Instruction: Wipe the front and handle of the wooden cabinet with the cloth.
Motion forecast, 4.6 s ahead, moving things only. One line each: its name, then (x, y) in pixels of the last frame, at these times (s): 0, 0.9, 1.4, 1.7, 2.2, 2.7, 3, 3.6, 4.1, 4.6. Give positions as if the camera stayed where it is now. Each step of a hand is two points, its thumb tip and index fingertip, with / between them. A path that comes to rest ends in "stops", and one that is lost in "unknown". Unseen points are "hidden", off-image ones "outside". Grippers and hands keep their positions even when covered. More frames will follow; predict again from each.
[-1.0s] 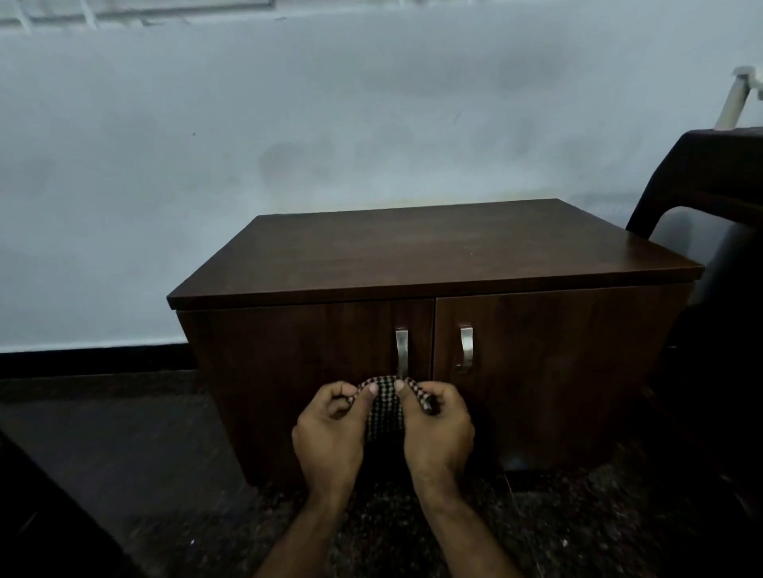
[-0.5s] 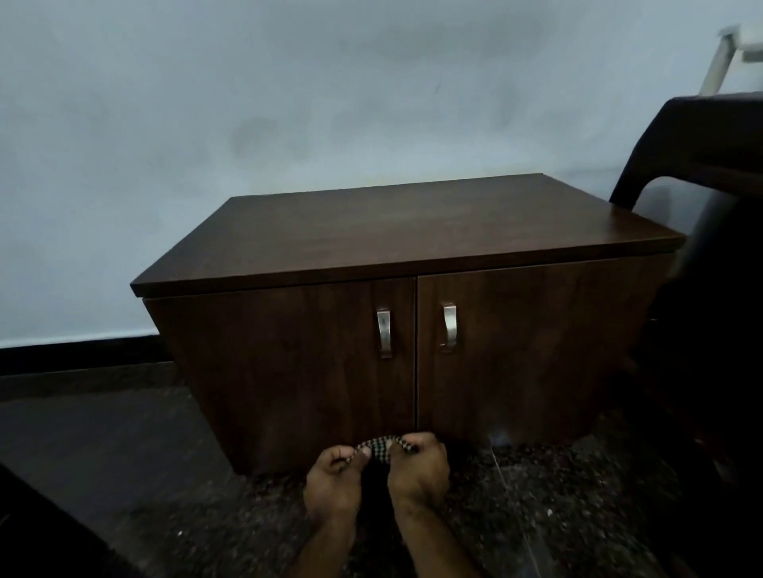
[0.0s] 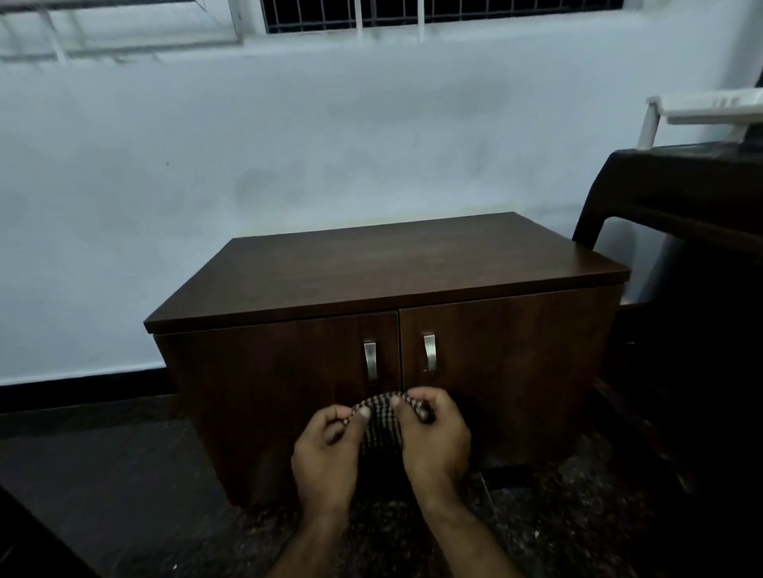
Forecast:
black-and-white checkered cloth: (380, 421) (376, 399) (426, 383) (435, 392) (432, 397) (424, 434) (380, 416) (356, 397) (350, 410) (362, 440)
left hand: (364, 411)/(354, 415) (372, 408)/(362, 412) (417, 393)/(407, 398) (416, 386)/(406, 395) (412, 388)/(401, 396) (409, 411)/(399, 418) (354, 390)/(348, 396) (327, 374)/(321, 381) (324, 386)/(319, 395) (339, 413)/(330, 411)
right hand: (399, 396)/(409, 397) (385, 377)/(389, 370) (437, 347)/(447, 344) (433, 339)/(442, 340) (432, 353)/(442, 356) (430, 388)/(438, 393) (394, 370)/(403, 372) (368, 340)/(380, 345) (368, 378)/(376, 380) (381, 433)/(385, 413)

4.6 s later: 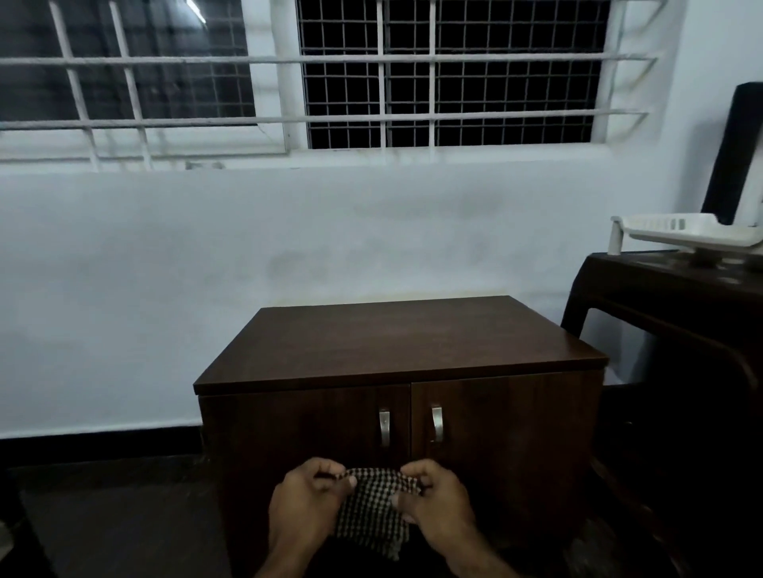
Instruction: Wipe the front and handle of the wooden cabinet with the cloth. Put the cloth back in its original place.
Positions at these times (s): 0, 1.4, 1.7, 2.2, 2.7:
black-and-white checkered cloth: (374, 508) (635, 249) (649, 164) (695, 129) (714, 195)
left hand: (356, 479)/(347, 476) (599, 222)/(595, 225) (626, 138)/(621, 139) (686, 119)/(675, 124) (688, 200)/(666, 215)
right hand: (392, 502)/(396, 481) (691, 213)/(669, 209) (702, 125)/(688, 130) (743, 116)/(727, 126) (721, 155)/(715, 171)

